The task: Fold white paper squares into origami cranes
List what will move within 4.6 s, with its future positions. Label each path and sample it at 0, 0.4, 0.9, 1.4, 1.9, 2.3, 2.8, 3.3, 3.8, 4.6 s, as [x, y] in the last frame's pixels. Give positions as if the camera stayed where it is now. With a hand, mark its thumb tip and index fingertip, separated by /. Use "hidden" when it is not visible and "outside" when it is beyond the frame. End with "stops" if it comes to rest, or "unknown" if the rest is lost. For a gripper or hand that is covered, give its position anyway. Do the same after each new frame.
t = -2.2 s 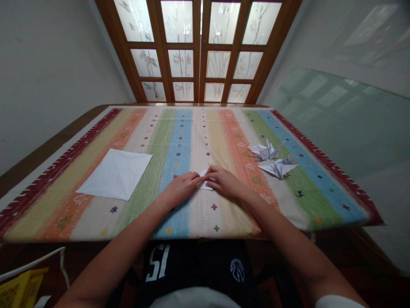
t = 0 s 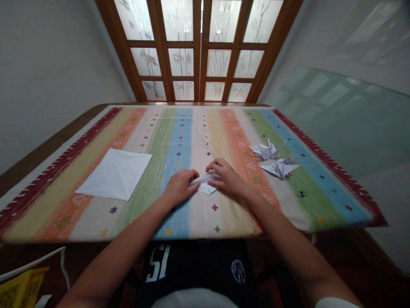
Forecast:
left hand: [197, 183]/[198, 179] [197, 181]/[200, 181] [199, 184]/[202, 186] [200, 188]/[201, 188] [197, 185]/[198, 187] [196, 182]/[195, 183] [195, 181]/[192, 182] [196, 183]/[198, 185] [196, 180]/[198, 178] [196, 178]/[197, 177]
right hand: [209, 181]/[205, 174] [209, 177]/[202, 172] [208, 180]/[206, 185] [206, 188]/[210, 190] [208, 184]/[212, 188] [208, 181]/[210, 183] [207, 181]/[205, 180] stops

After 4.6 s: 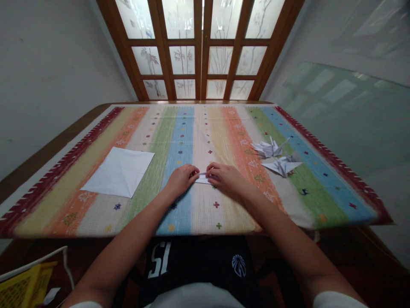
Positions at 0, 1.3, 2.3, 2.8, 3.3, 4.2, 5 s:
white folded origami paper: [202, 178] [203, 179] [204, 179] [207, 178] [211, 178] [211, 174] [206, 166]
left hand: [198, 176]/[199, 175] [193, 180]/[195, 183] [190, 178]/[197, 181] [197, 182]/[204, 183] [199, 183]/[203, 185] [206, 178]/[203, 180] [203, 170]/[200, 174]
right hand: [209, 179]/[207, 181] [208, 179]/[204, 179] [209, 179]/[206, 179] [205, 181]/[204, 179] [211, 188]/[207, 178] [213, 172]/[219, 161] [206, 171]/[208, 172]

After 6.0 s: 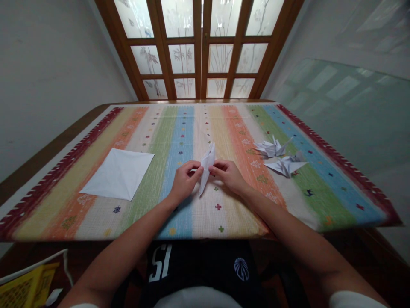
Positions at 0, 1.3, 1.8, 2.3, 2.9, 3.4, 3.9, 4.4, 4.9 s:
left hand: [203, 168]/[204, 172] [200, 169]/[202, 169] [199, 169]/[204, 164] [204, 173]/[203, 170] [206, 170]/[196, 166] [202, 168]/[201, 169] stops
right hand: [207, 169]/[207, 171] [209, 170]/[206, 170] [207, 176]/[204, 172] [208, 175]/[207, 172] [206, 171]/[214, 167] [206, 175]/[210, 172] [211, 173]/[201, 172] [208, 178]/[203, 180] [208, 178]/[204, 178]

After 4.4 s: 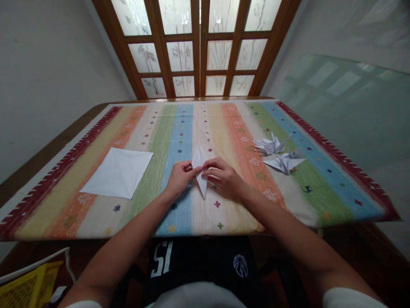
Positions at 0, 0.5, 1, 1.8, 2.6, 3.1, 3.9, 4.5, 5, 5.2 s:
right hand: [207, 176]/[201, 178] [207, 176]/[203, 176] [206, 177]/[205, 176] [208, 176]/[206, 176] [209, 174]/[207, 174] [209, 174]/[208, 173] [206, 172]/[213, 163] [204, 179]/[204, 170] [204, 182]/[203, 173] [204, 182]/[203, 174]

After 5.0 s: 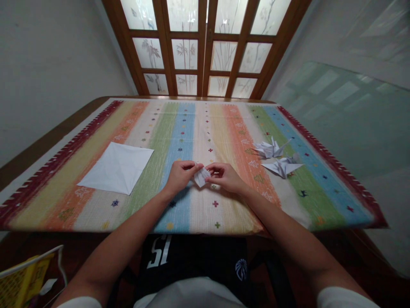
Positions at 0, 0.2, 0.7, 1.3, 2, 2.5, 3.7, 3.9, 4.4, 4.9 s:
white folded origami paper: [201, 176] [201, 176] [207, 162] [205, 161] [202, 166] [206, 171] [206, 175] [206, 175] [206, 175] [200, 170]
left hand: [204, 164]/[201, 173] [203, 164]/[199, 171] [207, 170]/[204, 172] [203, 167]/[202, 167] [210, 173]/[204, 172] [209, 179]/[202, 181] [209, 182]/[202, 183] [209, 182]/[203, 183] [208, 182]/[202, 183] [204, 175]/[202, 172]
right hand: [204, 182]/[202, 173] [203, 182]/[202, 174] [205, 174]/[210, 169] [209, 171]/[208, 167] [205, 175]/[208, 159] [212, 166]/[211, 163] [211, 169]/[211, 169] [211, 169]/[211, 170] [213, 167]/[212, 172] [210, 167]/[214, 166]

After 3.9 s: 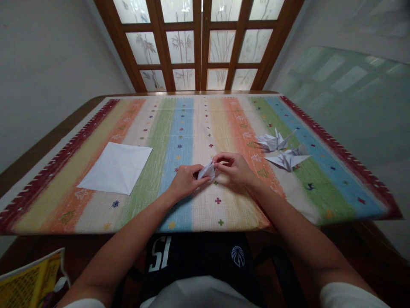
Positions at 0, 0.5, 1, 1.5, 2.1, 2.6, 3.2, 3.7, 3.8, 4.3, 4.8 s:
white folded origami paper: [207, 171] [207, 171] [201, 167] [208, 166] [203, 166] [203, 163] stops
left hand: [210, 178]/[205, 179] [210, 178]/[204, 180] [205, 172]/[203, 169] [206, 164]/[205, 169] [200, 164]/[198, 168] [195, 159]/[194, 167] [202, 163]/[199, 161] [202, 164]/[199, 161] [202, 166]/[202, 161] [204, 165]/[202, 160] [201, 160]/[198, 162]

